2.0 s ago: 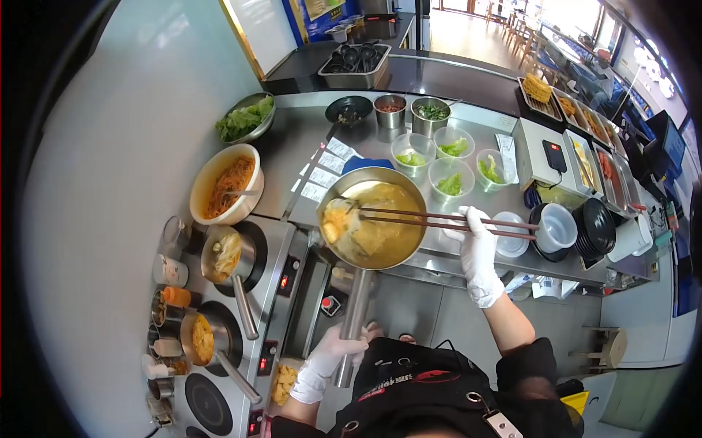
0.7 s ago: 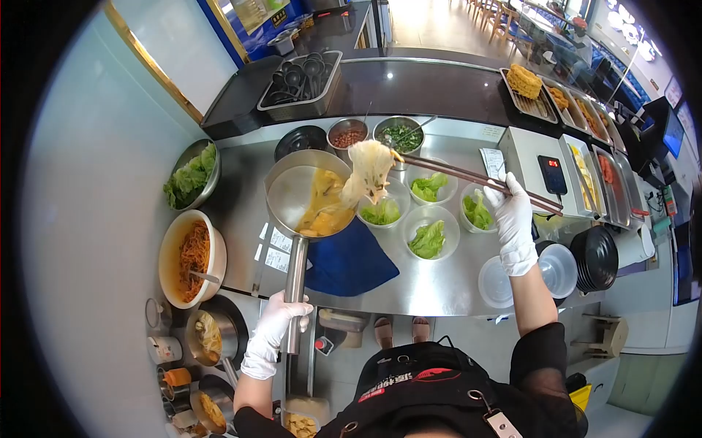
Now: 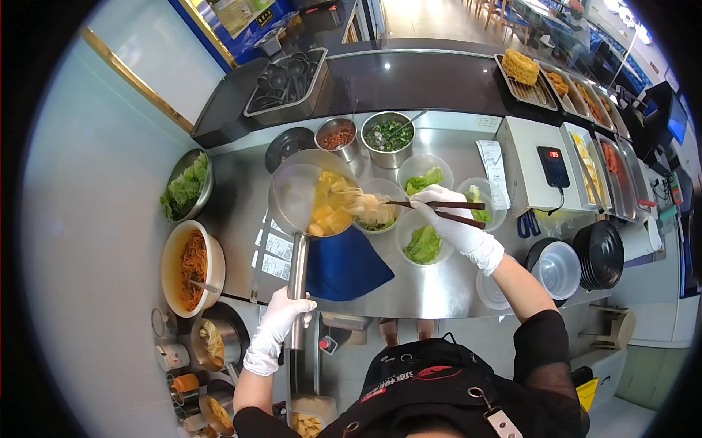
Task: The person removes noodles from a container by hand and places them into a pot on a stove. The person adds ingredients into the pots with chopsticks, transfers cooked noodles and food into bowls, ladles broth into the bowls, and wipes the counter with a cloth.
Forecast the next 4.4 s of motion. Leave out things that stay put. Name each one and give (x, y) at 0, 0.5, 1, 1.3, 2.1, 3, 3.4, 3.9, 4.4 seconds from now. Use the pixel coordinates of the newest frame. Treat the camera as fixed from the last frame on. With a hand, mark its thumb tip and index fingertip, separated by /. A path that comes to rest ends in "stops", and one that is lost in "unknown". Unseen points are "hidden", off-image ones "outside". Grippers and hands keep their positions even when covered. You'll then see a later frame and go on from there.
steel saucepan: (314, 195) (317, 192) (317, 191) (319, 189) (324, 185) (344, 184) (334, 184) (199, 378) outside
pair of long brown chopsticks: (439, 209) (473, 205) (425, 204) (428, 221) (438, 201) (475, 226) (473, 224) (359, 237) outside
left hand: (314, 305)/(306, 298) (318, 303)/(309, 296) (320, 301)/(310, 293) (322, 300)/(312, 290) (325, 296)/(309, 286) (320, 298)/(305, 282) (353, 309)/(345, 300) outside outside
right hand: (418, 205)/(417, 202) (445, 199)/(443, 194) (411, 201)/(406, 197) (413, 226)/(411, 224) (425, 204)/(420, 198) (462, 230)/(459, 226) (465, 222)/(464, 218) (402, 221)/(383, 220) outside

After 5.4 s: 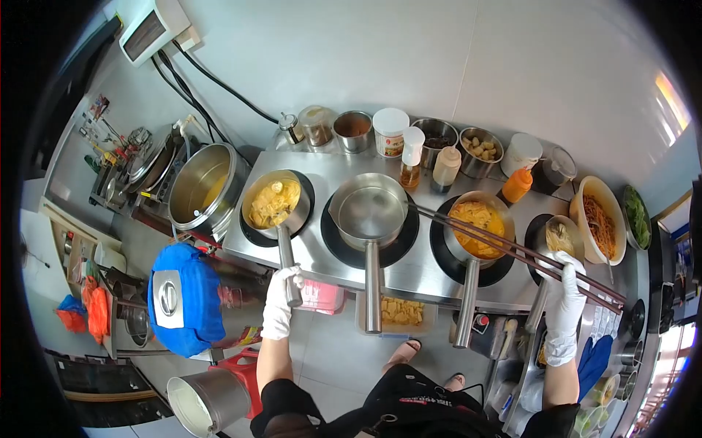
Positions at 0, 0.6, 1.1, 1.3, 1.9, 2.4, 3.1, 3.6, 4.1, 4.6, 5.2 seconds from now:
steel saucepan: (275, 204) (403, 225) (588, 334) (602, 377) (599, 423) (627, 401) (634, 392) stops
pair of long brown chopsticks: (524, 254) (592, 334) (617, 437) hidden outside outside outside outside hidden hidden hidden
left hand: (296, 270)/(298, 267) (360, 395)/(367, 373) outside/(519, 429) outside outside (607, 420)/(607, 415) (616, 416)/(618, 410) (614, 420)/(617, 414) stops
right hand: (571, 268)/(561, 256) (577, 336)/(563, 321) (617, 432)/(618, 430) unknown

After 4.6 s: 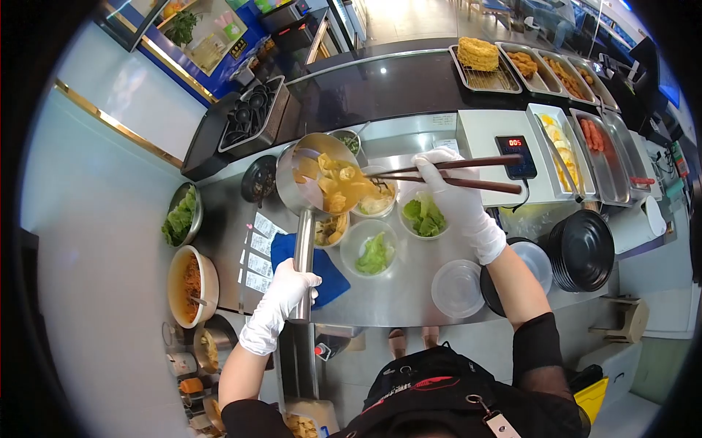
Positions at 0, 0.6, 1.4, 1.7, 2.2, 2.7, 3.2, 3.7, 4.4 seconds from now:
steel saucepan: (318, 176) (320, 176) (322, 172) (323, 172) (327, 172) (334, 168) (347, 160) (284, 219) outside
pair of long brown chopsticks: (444, 173) (405, 175) (415, 181) (419, 187) (423, 177) (424, 199) (438, 212) (445, 192) (200, 409)
left hand: (319, 279)/(309, 272) (311, 279)/(302, 271) (314, 276)/(304, 267) (314, 278)/(303, 267) (316, 279)/(305, 268) (310, 277)/(298, 261) (302, 277)/(293, 256) (306, 334)/(311, 319) outside
right hand: (416, 165)/(415, 166) (389, 172)/(385, 171) (402, 177)/(399, 177) (400, 185)/(397, 186) (405, 176)/(402, 176) (409, 197)/(406, 194) (425, 213)/(423, 210) (454, 189)/(448, 185) (196, 402)/(195, 401)

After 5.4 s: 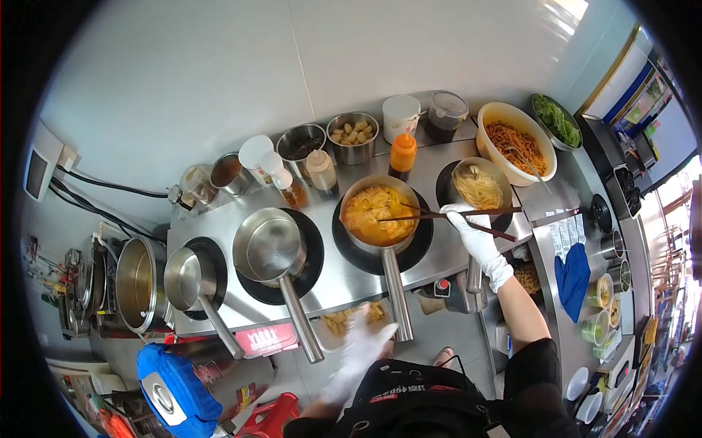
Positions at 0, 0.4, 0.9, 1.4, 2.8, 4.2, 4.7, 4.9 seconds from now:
steel saucepan: (380, 214) (382, 216) (399, 229) (485, 241) (602, 304) (608, 295) stops
pair of long brown chopsticks: (452, 217) (442, 220) (497, 266) (571, 345) (621, 368) (631, 383) (631, 358) (629, 368)
left hand: (383, 321)/(368, 310) (416, 305)/(410, 306) (413, 339)/(406, 334) (461, 383)/(455, 373) (589, 364)/(587, 359) (602, 357)/(603, 352) stops
right hand: (450, 215)/(446, 212) (436, 222)/(434, 218) (490, 266)/(487, 263) (559, 346)/(567, 339) (623, 379)/(622, 375) (634, 377)/(634, 376) (633, 356)/(635, 351) (631, 363)/(633, 359)

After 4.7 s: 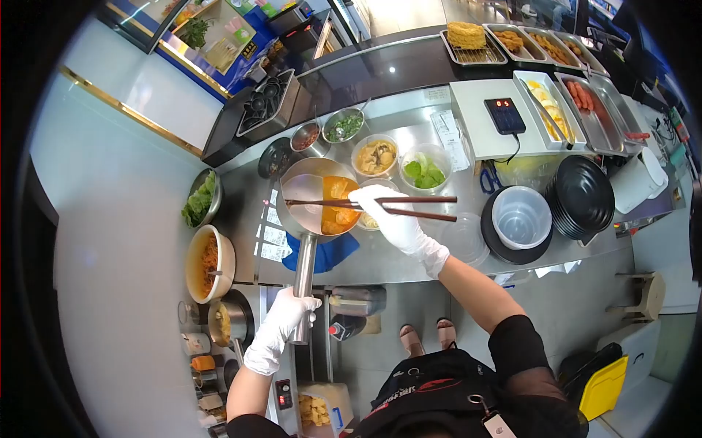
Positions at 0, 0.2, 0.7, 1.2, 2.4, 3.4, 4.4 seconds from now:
steel saucepan: (319, 199) (318, 199) (319, 197) (321, 195) (327, 188) (343, 185) (321, 208)
pair of long brown chopsticks: (373, 205) (395, 208) (399, 207) (412, 198) (411, 189) (427, 216) (447, 209)
left hand: (318, 302)/(311, 302) (318, 302)/(311, 302) (320, 301)/(312, 301) (320, 298)/(310, 297) (320, 291)/(310, 293) (311, 291)/(298, 282) (335, 322)/(335, 320)
right hand: (365, 203)/(358, 197) (381, 207)/(374, 202) (386, 208)/(380, 206) (397, 199)/(393, 198) (398, 189)/(394, 184) (416, 220)/(410, 214) (438, 212)/(427, 210)

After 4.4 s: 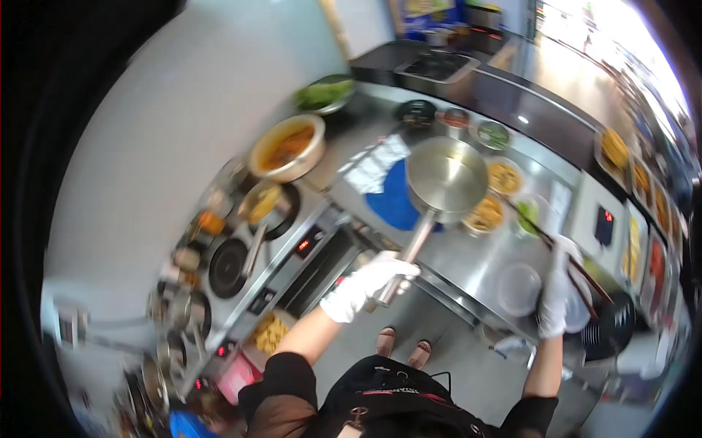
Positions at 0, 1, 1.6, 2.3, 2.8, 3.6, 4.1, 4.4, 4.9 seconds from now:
steel saucepan: (446, 178) (214, 276) (219, 267) stops
pair of long brown chopsticks: (557, 250) hidden (269, 194) (249, 197) (222, 267) (184, 296) stops
left hand: (413, 271)/(410, 271) (215, 323)/(220, 324) (219, 311)/(223, 313) (194, 334)/(190, 331) (171, 390)/(166, 389) (188, 398)/(191, 398) (190, 407)/(192, 405) (195, 412)/(198, 410) (190, 394)/(196, 392)
right hand: (561, 245)/(552, 239) (197, 248)/(197, 245) (238, 198)/(242, 199) (220, 202)/(219, 202) (218, 287)/(205, 278) (152, 389)/(158, 395) (157, 381)/(157, 381) (155, 384)/(158, 382) (152, 377)/(153, 376)

